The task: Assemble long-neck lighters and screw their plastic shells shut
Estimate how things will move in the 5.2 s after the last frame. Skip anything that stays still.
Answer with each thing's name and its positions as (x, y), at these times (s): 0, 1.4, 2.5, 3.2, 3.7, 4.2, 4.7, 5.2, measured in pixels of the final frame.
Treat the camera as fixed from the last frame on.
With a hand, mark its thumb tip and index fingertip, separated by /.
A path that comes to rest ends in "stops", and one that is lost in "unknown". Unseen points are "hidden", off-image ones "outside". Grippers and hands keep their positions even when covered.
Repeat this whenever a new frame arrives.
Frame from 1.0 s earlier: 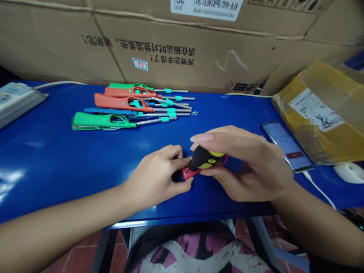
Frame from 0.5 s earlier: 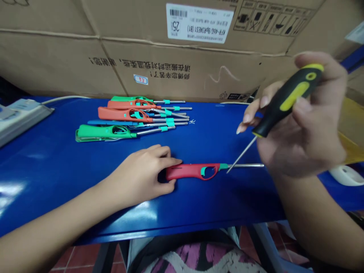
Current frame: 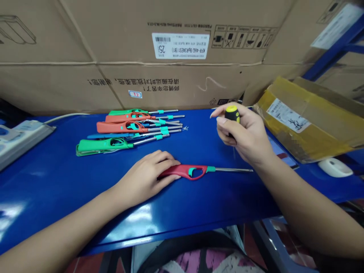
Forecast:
red long-neck lighter: (192, 171) (179, 146) (181, 145) (181, 144) (182, 148) (173, 170) (172, 175) (175, 173)
black and yellow screwdriver: (232, 121) (219, 131) (228, 129) (222, 131) (222, 130) (200, 157) (200, 159) (206, 149)
left hand: (178, 176)/(182, 167) (175, 156)/(171, 164) (175, 158)/(171, 165) (175, 158)/(171, 167) (180, 165)/(176, 171) (194, 179)/(184, 186) (194, 183)/(182, 192) (184, 162)/(187, 175)
right hand: (217, 119)/(216, 115) (197, 129)/(200, 135) (209, 117)/(207, 126) (202, 124)/(198, 132) (200, 127)/(198, 134) (178, 162)/(178, 160) (176, 171)/(177, 165) (185, 152)/(181, 152)

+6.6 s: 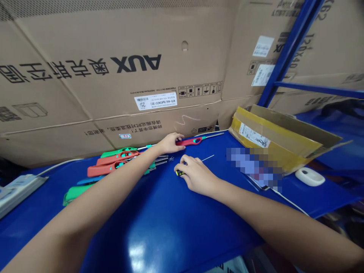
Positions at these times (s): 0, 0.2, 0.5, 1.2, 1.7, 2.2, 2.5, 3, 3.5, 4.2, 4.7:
red long-neck lighter: (193, 141) (195, 141) (198, 140) (206, 137) stops
black and yellow screwdriver: (181, 172) (180, 175) (179, 175) (180, 169) (188, 155) (180, 157) (183, 158) stops
green lighter base shell: (74, 199) (74, 199) (74, 199) (74, 199) (92, 193) (96, 198) (123, 202) (147, 217) (160, 207) (162, 203) (166, 203)
green lighter cover shell: (77, 192) (77, 192) (77, 192) (77, 192) (93, 188) (96, 195) (123, 199) (148, 211) (161, 201) (161, 182) (162, 181)
metal lighter neck tube with wires: (162, 162) (162, 162) hidden hidden (135, 177) (136, 180) (155, 181) (190, 194) (197, 196) stops
teal lighter trigger: hidden hidden hidden hidden hidden hidden hidden (164, 202) (178, 194) (181, 194) (180, 184)
small black piezo igniter: hidden hidden hidden hidden hidden hidden hidden hidden hidden (170, 197) (170, 183)
right hand: (184, 174)/(177, 175) (182, 177)/(175, 178) (180, 177)/(172, 177) (183, 171)/(174, 171) (185, 157)/(182, 154) (182, 161)/(176, 156) (172, 185)/(163, 180) (190, 197)/(192, 198) (189, 211)/(192, 197) (175, 174)/(179, 165) (179, 181)/(181, 179)

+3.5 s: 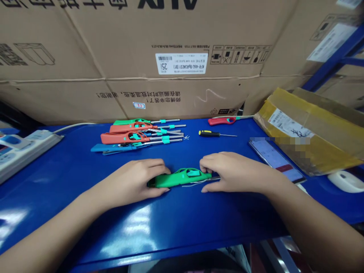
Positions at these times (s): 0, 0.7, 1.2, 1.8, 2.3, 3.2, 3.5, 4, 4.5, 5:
green lighter base shell: (177, 183) (177, 179) (181, 180) (182, 180) (182, 180) (182, 180) (183, 179) stops
green lighter cover shell: (177, 177) (176, 158) (177, 158) (175, 158) (177, 155) stops
metal lighter neck tube with wires: (215, 178) (218, 179) (218, 176) (220, 167) (249, 161) stops
teal lighter trigger: (193, 173) (196, 173) (196, 163) (201, 164) (203, 160) (206, 148) (203, 148) (193, 150) (205, 137) (212, 132)
clear lighter fuel tank: hidden (166, 184) (168, 184) (170, 172) (178, 169) stops
small black piezo igniter: hidden (186, 175) (188, 161) (192, 165) (192, 165) (192, 165) (192, 165) (192, 165) (194, 164) (206, 153)
left hand: (165, 187)/(171, 178) (164, 160)/(166, 151) (169, 194)/(172, 180) (172, 175)/(171, 172) (168, 168)/(171, 161) (173, 194)/(168, 183) (173, 193)/(176, 188) (178, 175)/(182, 168) (193, 164)/(196, 163) (199, 151)/(197, 152)
right hand: (206, 192)/(210, 178) (193, 152)/(198, 145) (197, 160)/(198, 159) (215, 170)/(217, 170) (208, 161)/(207, 160) (204, 151)/(199, 149) (196, 153)/(195, 150) (193, 152)/(186, 142) (203, 140)/(203, 135) (209, 133)/(211, 131)

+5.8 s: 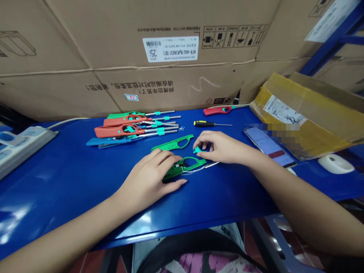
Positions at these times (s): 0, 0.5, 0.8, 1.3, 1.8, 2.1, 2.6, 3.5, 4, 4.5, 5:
green lighter base shell: (182, 168) (185, 174) (185, 174) (184, 172) (182, 173) (180, 172) (182, 176) (176, 177) (178, 178) (180, 175) (182, 174)
metal lighter neck tube with wires: (213, 164) (211, 168) (205, 167) (205, 167) (205, 167) hidden hidden hidden hidden hidden (208, 168)
teal lighter trigger: (197, 151) (195, 149) (198, 151) (197, 155) (197, 153) (192, 160) (186, 167) (186, 170) (184, 172) (183, 169) (185, 171)
small black piezo igniter: (181, 162) (180, 167) (181, 166) (181, 164) (179, 165) (179, 162) (179, 164) (180, 166) stops
left hand: (184, 180)/(182, 162) (178, 180)/(185, 167) (178, 174)/(183, 170) (179, 168)/(183, 167) (178, 171)/(180, 170) (177, 169)/(179, 167) (176, 172)/(180, 169) (180, 180)/(184, 167) (176, 182)/(181, 172) stops
right hand: (199, 155)/(195, 150) (196, 152)/(193, 149) (199, 154)/(196, 152) (199, 157)/(197, 157) (199, 156)/(195, 155) (194, 163)/(188, 161) (187, 171)/(184, 167) (187, 174)/(187, 171) (185, 173)/(182, 172) (185, 168)/(183, 168) (196, 169)/(197, 176)

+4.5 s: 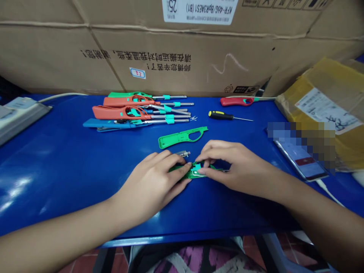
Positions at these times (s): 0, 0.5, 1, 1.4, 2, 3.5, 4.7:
metal lighter neck tube with wires: hidden (229, 171) (230, 173) (230, 174) (225, 170) (235, 165) (236, 165)
left hand: (188, 179)/(192, 167) (189, 180)/(193, 168) (189, 182)/(192, 170) (191, 183)/(192, 172) (193, 183)/(197, 166) (190, 168)/(196, 160) (190, 167)/(193, 171)
right hand: (201, 169)/(197, 168) (212, 171)/(212, 178) (221, 176)/(222, 180) (213, 183)/(216, 177) (210, 176)/(214, 172) (226, 171)/(227, 169) (224, 173)/(228, 169)

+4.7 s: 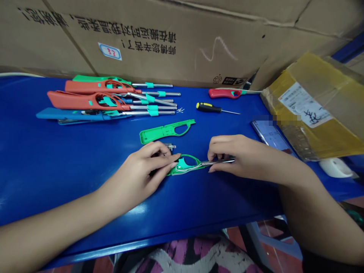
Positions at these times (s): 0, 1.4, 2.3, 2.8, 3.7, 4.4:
metal lighter neck tube with wires: (223, 161) (223, 160) (225, 159) (220, 160) (212, 163) (212, 163)
left hand: (174, 164)/(178, 169) (177, 166)/(181, 170) (175, 165)/(180, 167) (175, 167)/(185, 154) (177, 174)/(182, 173) (179, 171)/(181, 172)
right hand: (210, 169)/(214, 165) (207, 164)/(209, 168) (206, 163)/(210, 170) (202, 166)/(199, 160) (194, 167)/(194, 170) (194, 170)/(192, 167)

